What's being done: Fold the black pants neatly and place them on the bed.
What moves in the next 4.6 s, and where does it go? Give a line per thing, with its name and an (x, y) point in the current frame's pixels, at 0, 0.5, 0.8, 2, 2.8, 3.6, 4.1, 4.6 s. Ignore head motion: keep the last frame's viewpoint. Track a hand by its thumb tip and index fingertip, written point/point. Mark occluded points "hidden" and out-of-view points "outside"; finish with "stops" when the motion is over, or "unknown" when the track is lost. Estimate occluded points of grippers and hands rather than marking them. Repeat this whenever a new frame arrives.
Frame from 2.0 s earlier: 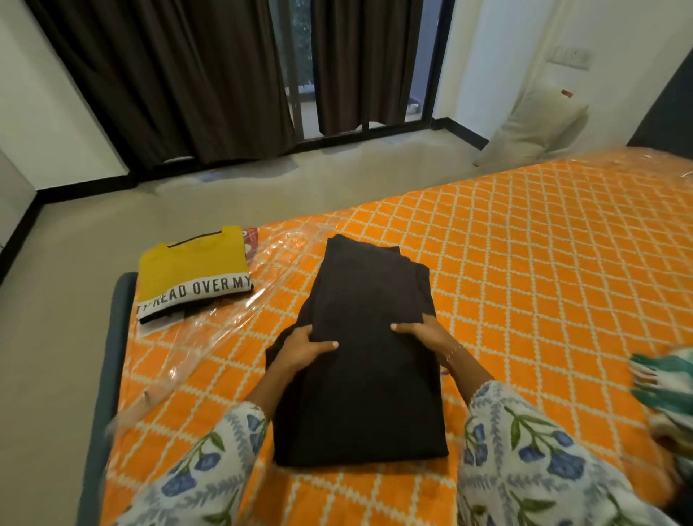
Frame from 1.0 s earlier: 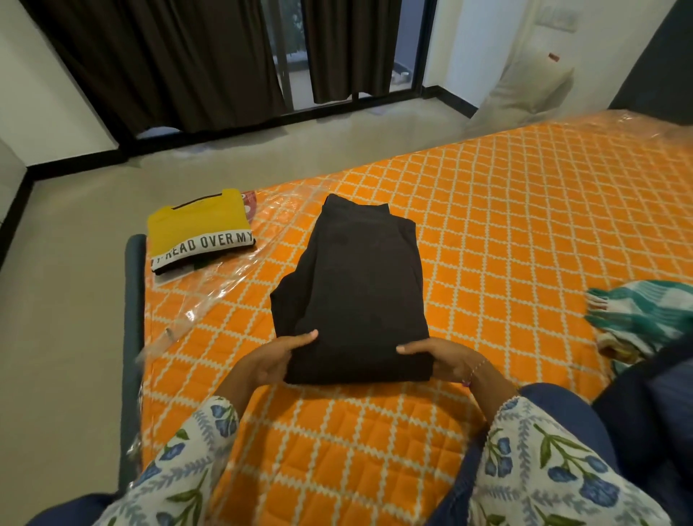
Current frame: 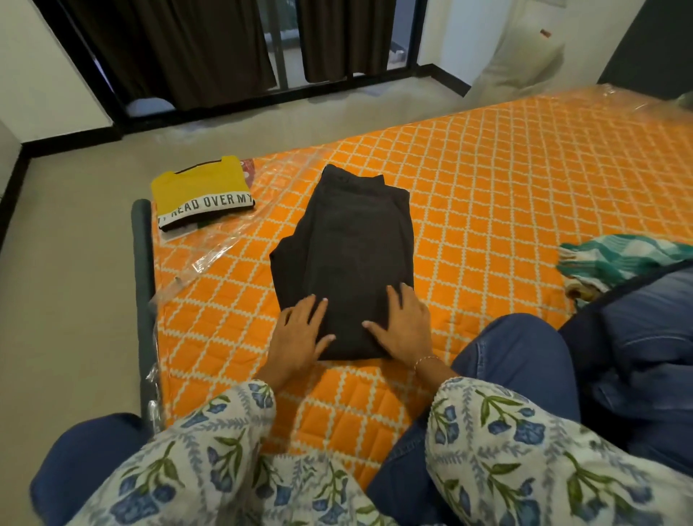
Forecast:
black pants: (349, 266) (349, 266) (351, 285) (356, 248) (332, 242) (332, 263) stops
left hand: (333, 339)/(318, 311) (313, 349)/(327, 324) (336, 285)/(328, 259) (321, 195)/(320, 205) (287, 200)/(294, 204) (275, 218)/(273, 230) (294, 249)/(281, 238) (352, 327)/(329, 310)
right hand: (364, 323)/(392, 294) (381, 340)/(370, 334) (384, 270)/(386, 261) (396, 187)/(390, 190) (353, 184)/(350, 186) (370, 195)/(376, 216) (386, 237)/(392, 243) (389, 282)/(396, 278)

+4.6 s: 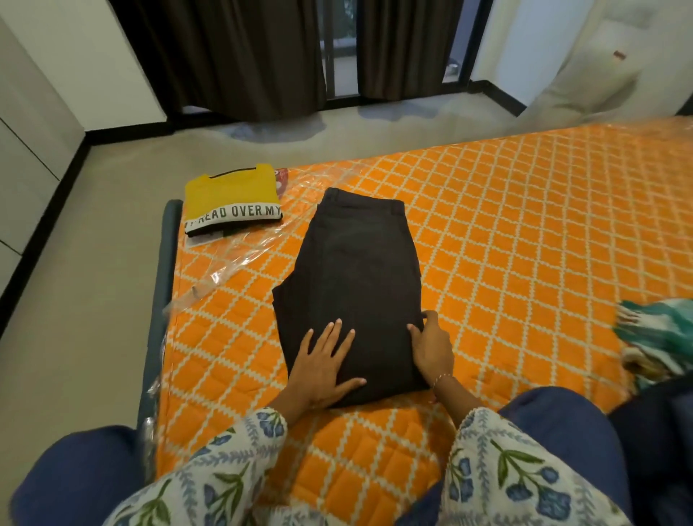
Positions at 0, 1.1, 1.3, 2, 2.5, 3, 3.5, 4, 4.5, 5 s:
black pants: (353, 298) (363, 289) (360, 270) (363, 269) (364, 262) (367, 263) (367, 274) (367, 264) (339, 174) (308, 191)
left hand: (365, 370)/(344, 342) (311, 286)/(317, 275) (315, 242)/(319, 232) (364, 252)/(349, 248) (376, 282)/(350, 275) (350, 261)/(327, 237) (326, 234)/(316, 248) (324, 277)/(320, 260) (298, 184)/(288, 166) (295, 188)/(288, 168)
right hand: (412, 323)/(421, 318) (413, 255)/(407, 254) (416, 260)/(408, 247) (421, 237)/(418, 240) (431, 249)/(437, 262) (430, 242)/(430, 263) (425, 228)/(425, 245) (404, 269)/(406, 256) (378, 173)/(378, 161) (395, 189)/(399, 176)

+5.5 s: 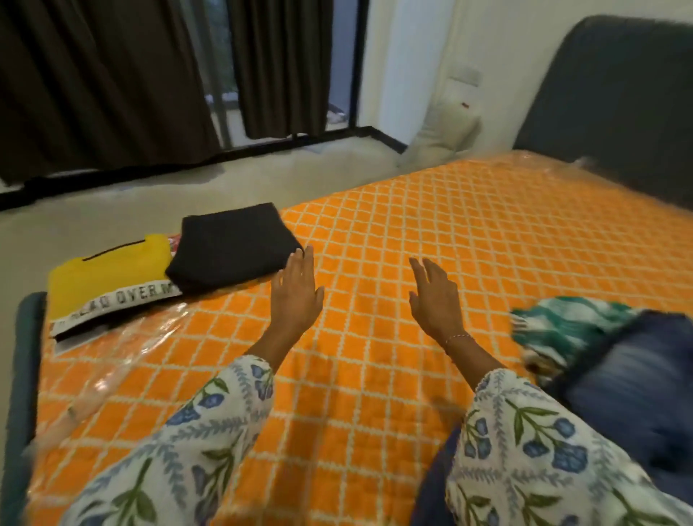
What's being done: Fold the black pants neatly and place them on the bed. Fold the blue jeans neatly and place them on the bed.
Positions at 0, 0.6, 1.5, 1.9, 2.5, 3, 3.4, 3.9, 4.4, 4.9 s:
blue jeans: (633, 390) (633, 390) (648, 375) (472, 272) (227, 218) (253, 257) (277, 281) (304, 278) (288, 259) (279, 271)
left hand: (322, 283)/(303, 243) outside/(682, 395) (598, 247)/(595, 240) (451, 198)/(442, 152) (79, 41)/(122, 61) (158, 188)/(150, 161) (267, 112)/outside (319, 90)/(288, 76) (277, 119)/(254, 121) (230, 215)/(232, 180)
right hand: (411, 291)/(414, 258) outside (634, 294)/(598, 310) unknown

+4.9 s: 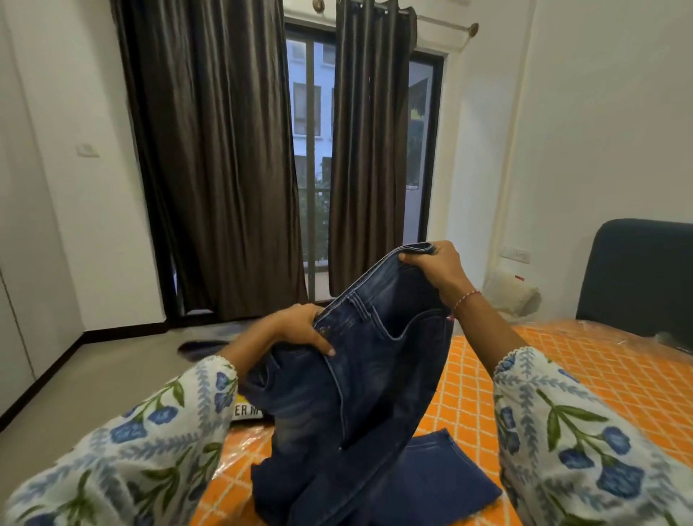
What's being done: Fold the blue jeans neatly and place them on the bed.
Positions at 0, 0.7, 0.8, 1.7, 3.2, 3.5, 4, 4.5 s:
blue jeans: (352, 396) (367, 403) (362, 400) (338, 397) (353, 365) (359, 370) (350, 374) (326, 404)
left hand: (329, 354)/(332, 333) (282, 331)/(274, 335) (295, 303)/(287, 314) (334, 266)/(344, 263) (296, 280)/(308, 284) (326, 326)/(337, 332) (297, 280)/(306, 281) (271, 276)/(285, 281)
right hand: (400, 252)/(402, 250) (436, 265)/(446, 267) (436, 267)/(443, 266) (334, 262)/(337, 264) (410, 212)/(402, 222) (401, 207)/(385, 219) (418, 232)/(405, 245) (398, 316)/(400, 302)

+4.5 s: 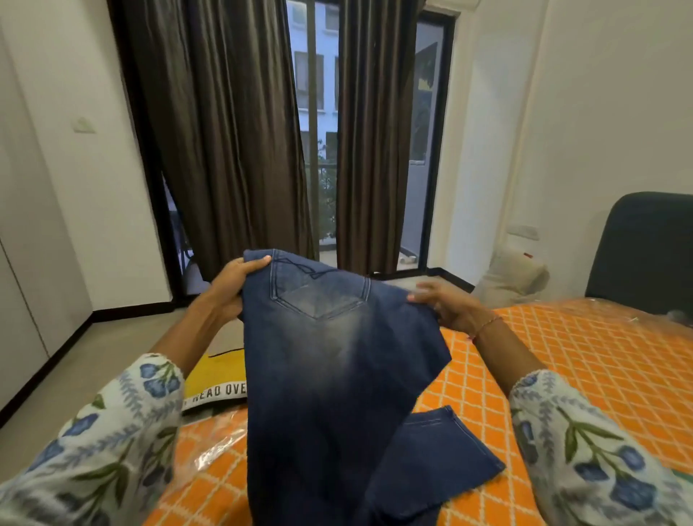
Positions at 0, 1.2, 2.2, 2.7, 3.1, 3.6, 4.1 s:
blue jeans: (330, 385) (358, 334) (376, 364) (366, 348) (372, 330) (373, 370) (352, 345)
left hand: (271, 254)/(286, 259) (274, 225)/(284, 229) unknown
right hand: (404, 295)/(407, 280) (422, 213)/(439, 215) (404, 224)/(396, 215) (442, 210)/(436, 206) (445, 190)/(443, 186) (430, 232)/(437, 220) (417, 231)/(430, 237)

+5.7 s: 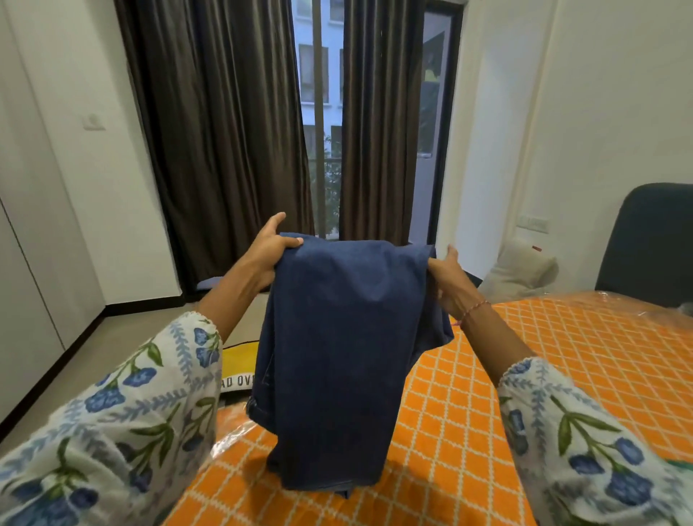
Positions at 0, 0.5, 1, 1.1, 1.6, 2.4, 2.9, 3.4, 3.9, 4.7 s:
blue jeans: (341, 352) (340, 353) (329, 349) (328, 349) (327, 345) (355, 341) (371, 330) (371, 334) (358, 335) (363, 351)
left hand: (303, 240)/(286, 211) (324, 247)/(299, 221) (305, 244)/(282, 218) (293, 243)/(269, 220) (287, 228)/(277, 203) (315, 217)/(305, 212) (328, 221)/(328, 211) (316, 222)/(310, 222) (330, 212)/(312, 192) (362, 232)/(368, 218)

